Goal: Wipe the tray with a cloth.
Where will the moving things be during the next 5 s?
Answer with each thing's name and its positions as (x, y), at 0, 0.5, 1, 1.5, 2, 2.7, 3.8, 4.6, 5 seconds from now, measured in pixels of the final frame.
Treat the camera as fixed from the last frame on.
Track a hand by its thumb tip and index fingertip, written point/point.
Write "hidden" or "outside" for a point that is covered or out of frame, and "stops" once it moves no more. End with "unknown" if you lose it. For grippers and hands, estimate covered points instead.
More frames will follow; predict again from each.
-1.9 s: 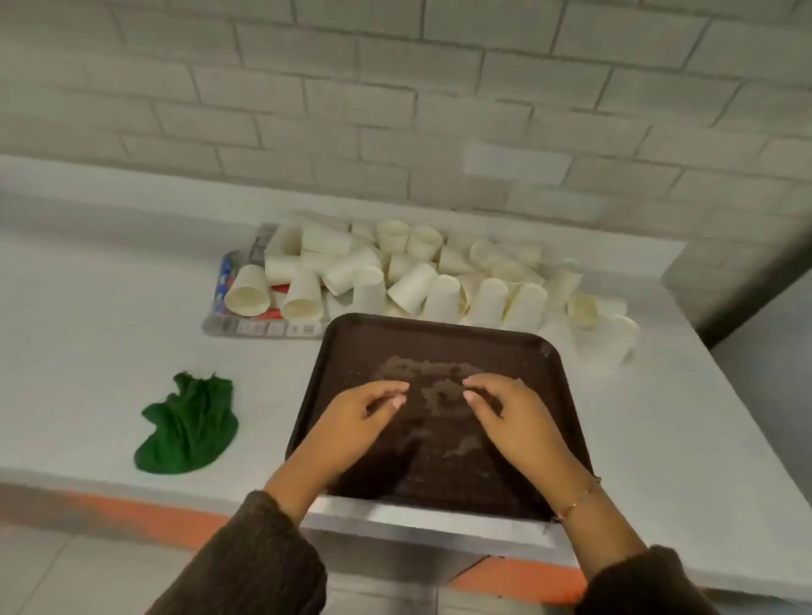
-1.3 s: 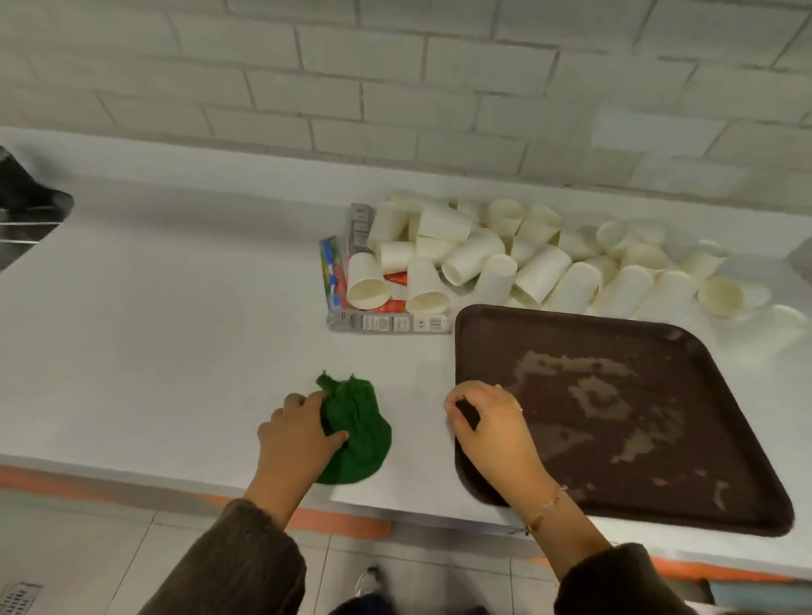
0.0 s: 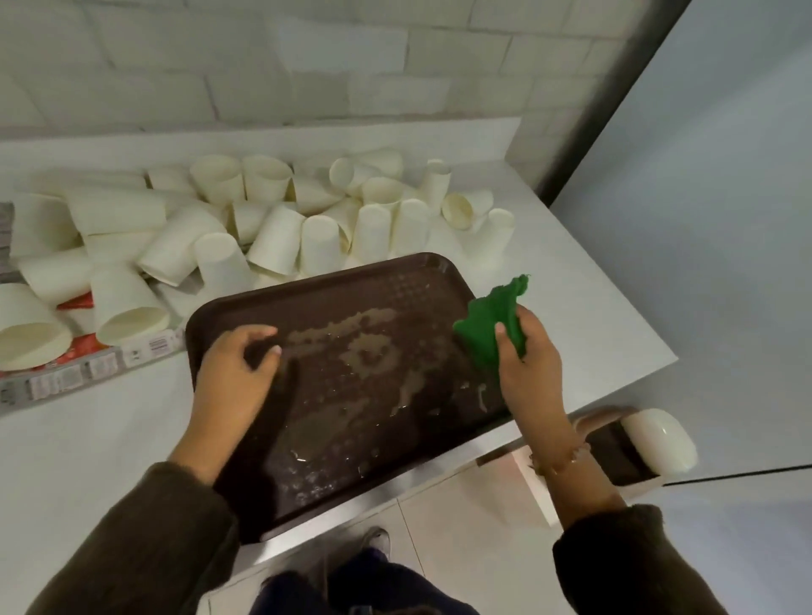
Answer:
green cloth: (492, 325) (436, 329) (444, 354) (382, 381) (444, 335) (409, 316) (311, 332) (312, 362) (358, 401)
left hand: (278, 348)/(278, 331) (229, 365)/(201, 335) (210, 374)/(197, 335) (210, 374)/(202, 338) (213, 373)/(204, 339) (212, 369)/(194, 337) (213, 365)/(170, 328) (203, 378)/(170, 329) (203, 377)/(164, 331)
right hand: (497, 324)/(498, 303) (414, 360)/(426, 313) (438, 373)/(442, 342) (370, 392)/(381, 361) (469, 329)/(464, 326) (418, 315)/(422, 298) (313, 345)/(295, 324) (327, 359)/(307, 353) (364, 390)/(348, 375)

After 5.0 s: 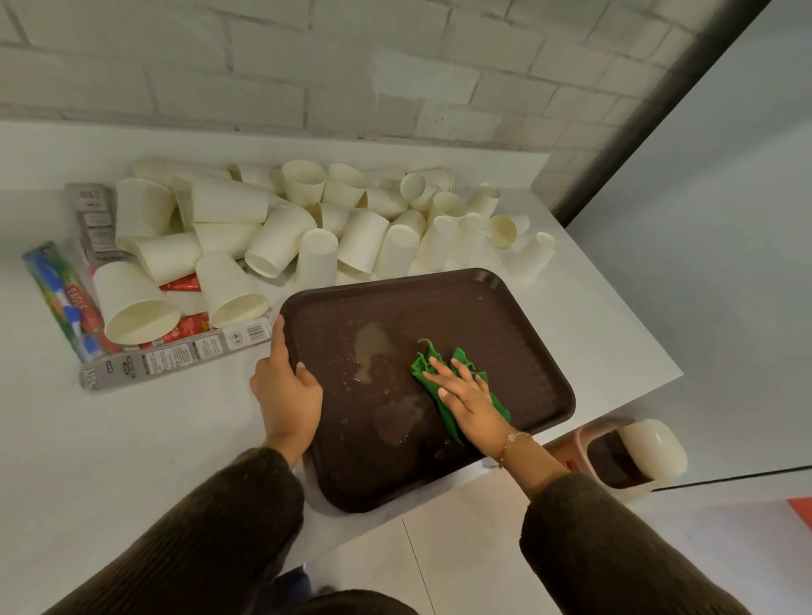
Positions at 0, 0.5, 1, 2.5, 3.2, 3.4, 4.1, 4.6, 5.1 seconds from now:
green cloth: (454, 391) (444, 413) (375, 404) (441, 375) (374, 329) (357, 336) (408, 326) (395, 323) (372, 386)
left hand: (299, 362)/(271, 317) (299, 361)/(276, 316) (300, 364)/(283, 320) (314, 383)/(283, 332) (313, 386)/(283, 336) (309, 387)/(282, 336) (312, 384)/(277, 333) stops
right hand: (440, 385)/(422, 370) (422, 394)/(421, 372) (369, 404)/(369, 369) (420, 381)/(413, 358) (363, 322)/(353, 312) (337, 344)/(326, 335) (401, 346)/(388, 330) (371, 335)/(366, 317) (388, 422)/(370, 408)

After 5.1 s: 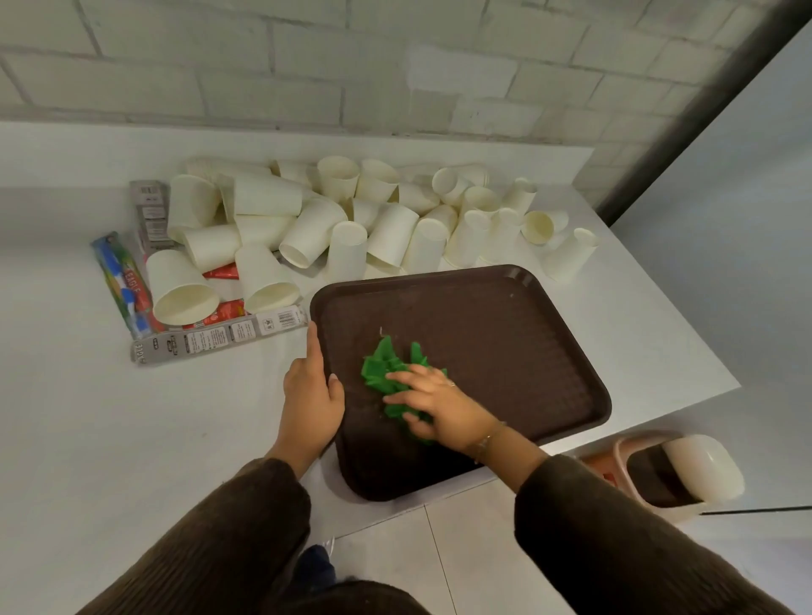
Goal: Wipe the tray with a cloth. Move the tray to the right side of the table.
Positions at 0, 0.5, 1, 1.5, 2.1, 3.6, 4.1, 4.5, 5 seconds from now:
green cloth: (396, 377) (534, 376) (400, 414) (383, 417) (389, 414) (168, 456) (145, 456) stops
brown plastic tray: (454, 374) (454, 374) (454, 374) (454, 374) (454, 374) (454, 374) (454, 374) (448, 380) (524, 402)
left hand: (334, 371)/(307, 318) (335, 366)/(304, 317) (338, 364)/(309, 321) (247, 385)/(230, 342) (230, 419)/(249, 392) (33, 435)/(67, 404) (271, 410)/(289, 383) (333, 397)/(331, 376) (410, 408)/(402, 380)
right hand: (410, 414)/(392, 398) (510, 388)/(509, 370) (401, 425)/(387, 400) (380, 401)/(388, 373) (372, 424)/(402, 411) (124, 487)/(142, 423) (438, 401)/(447, 383) (595, 405)/(591, 378) (657, 397)/(657, 405)

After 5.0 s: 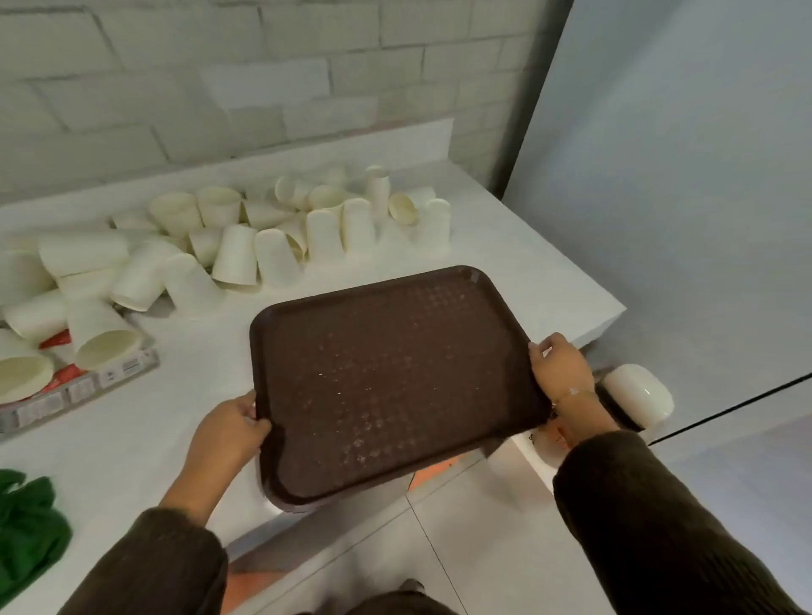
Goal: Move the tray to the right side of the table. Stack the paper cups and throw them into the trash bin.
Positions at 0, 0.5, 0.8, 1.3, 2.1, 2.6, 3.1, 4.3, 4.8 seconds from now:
brown plastic tray: (396, 380) (529, 393) (568, 389) (573, 331) (504, 245) (471, 237) (476, 224) stops
white paper cup: (192, 284) (192, 284) (192, 284) (192, 284) (192, 284) (192, 284) (192, 284) (226, 264) (138, 304)
white paper cup: (277, 259) (277, 259) (277, 259) (277, 259) (277, 259) (277, 259) (277, 259) (277, 259) (234, 286)
white paper cup: (434, 224) (434, 224) (434, 224) (445, 217) (404, 197) (378, 209) (374, 231) stops
white paper cup: (410, 205) (410, 205) (410, 205) (417, 213) (430, 226) (405, 241) (386, 215) stops
left hand: (269, 416)/(265, 391) (405, 349)/(418, 329) (462, 297)/(466, 283) (464, 230)/(460, 191) (442, 213)/(428, 193) (418, 221)/(399, 205) (414, 191)/(400, 172) (231, 235)/(215, 234) (111, 278)/(66, 271)
right hand: (532, 341)/(537, 350) (680, 412)/(679, 413) (727, 433)/(726, 438) (674, 390)/(683, 396) (566, 278)/(588, 262) (525, 265)/(549, 243) (498, 210)/(510, 193) (203, 289)/(229, 254) (169, 291)/(174, 247)

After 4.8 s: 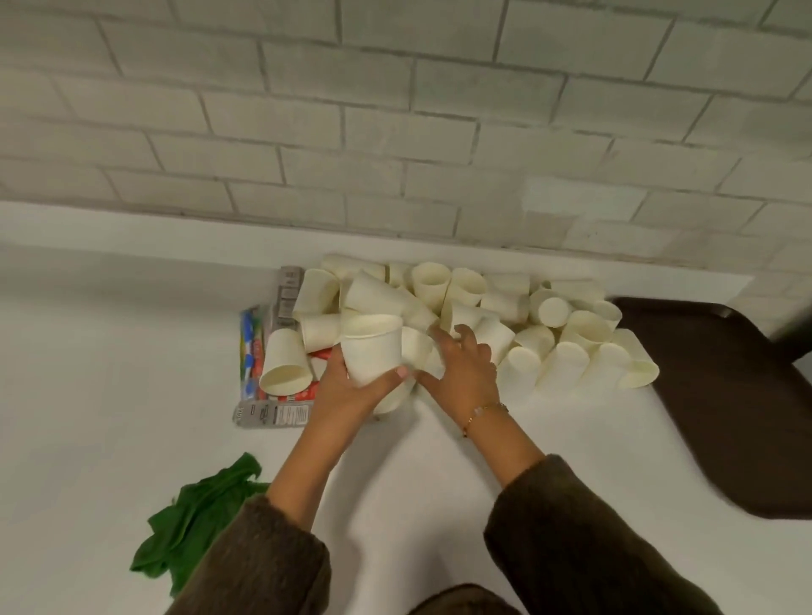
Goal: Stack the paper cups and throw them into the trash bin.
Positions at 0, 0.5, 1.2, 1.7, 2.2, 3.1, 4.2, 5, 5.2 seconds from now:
white paper cup: (374, 355) (332, 309) (389, 362) (440, 377) (616, 417) outside hidden hidden hidden
white paper cup: (444, 364) (453, 355) (371, 329) (417, 350) (572, 403) outside hidden hidden hidden
white paper cup: (399, 361) (399, 361) (399, 361) (470, 461) (726, 468) outside hidden hidden hidden
left hand: (412, 369)/(369, 334) (382, 325)/(309, 284) (418, 355)/(347, 301) (438, 366)/(412, 359) (620, 421)/(590, 388) outside outside (644, 448)/(674, 436) (509, 395)/(529, 381)
right hand: (417, 369)/(434, 328) (476, 351)/(482, 334) (447, 375)/(449, 373) (478, 423)/(503, 443) (705, 484)/(705, 487) outside outside (719, 470)/(699, 466) (594, 413)/(578, 409)

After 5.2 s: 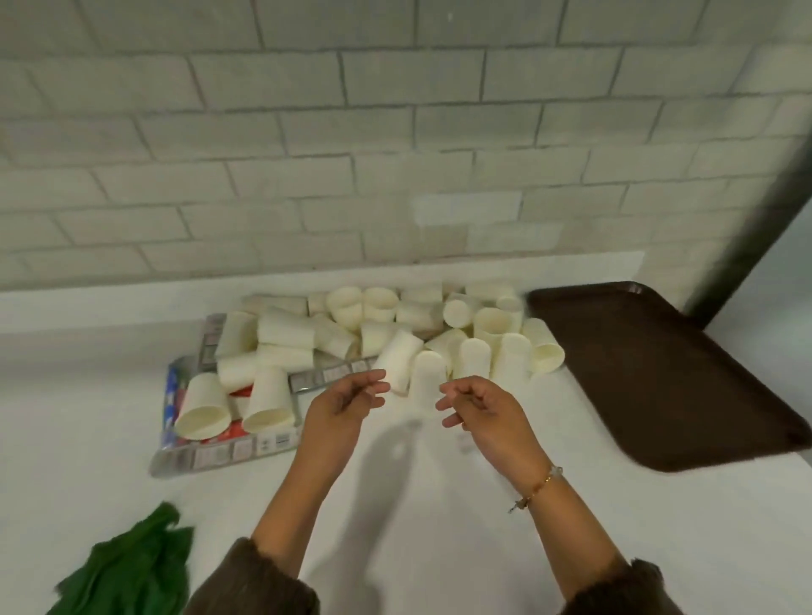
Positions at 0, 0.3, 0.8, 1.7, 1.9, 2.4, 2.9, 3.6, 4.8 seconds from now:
white paper cup: (269, 401) (269, 401) (264, 403) (291, 401) (294, 400) (313, 394) (335, 392) (326, 391) (343, 403)
white paper cup: (287, 330) (287, 330) (274, 329) (338, 398) (337, 400) (335, 410) (354, 408) (342, 408) (349, 427)
white paper cup: (239, 370) (239, 370) (239, 370) (239, 370) (239, 370) (235, 370) (252, 366) (327, 386) (356, 390)
white paper cup: (284, 359) (284, 359) (284, 359) (284, 359) (284, 359) (284, 359) (289, 360) (324, 388) (350, 398)
white paper cup: (203, 407) (203, 407) (203, 407) (203, 407) (203, 407) (203, 407) (203, 407) (203, 407) (367, 378)
white paper cup: hidden hidden hidden (245, 325) (245, 325) (245, 325) (245, 325) (245, 325) (248, 346)
left hand: (370, 394)/(385, 377) (249, 392)/(257, 375) (254, 428)/(252, 386) (253, 386)/(265, 363) (256, 385)/(269, 361) (229, 364)/(205, 347) (256, 353)/(248, 353) (309, 386)/(300, 357) (216, 337)/(224, 328)
right hand: (451, 395)/(438, 395) (344, 369)/(334, 368) (257, 346)/(264, 299) (313, 413)/(307, 366) (307, 413)/(302, 368) (305, 420)/(312, 382) (324, 413)/(332, 377) (287, 405)/(307, 356) (303, 421)/(341, 351)

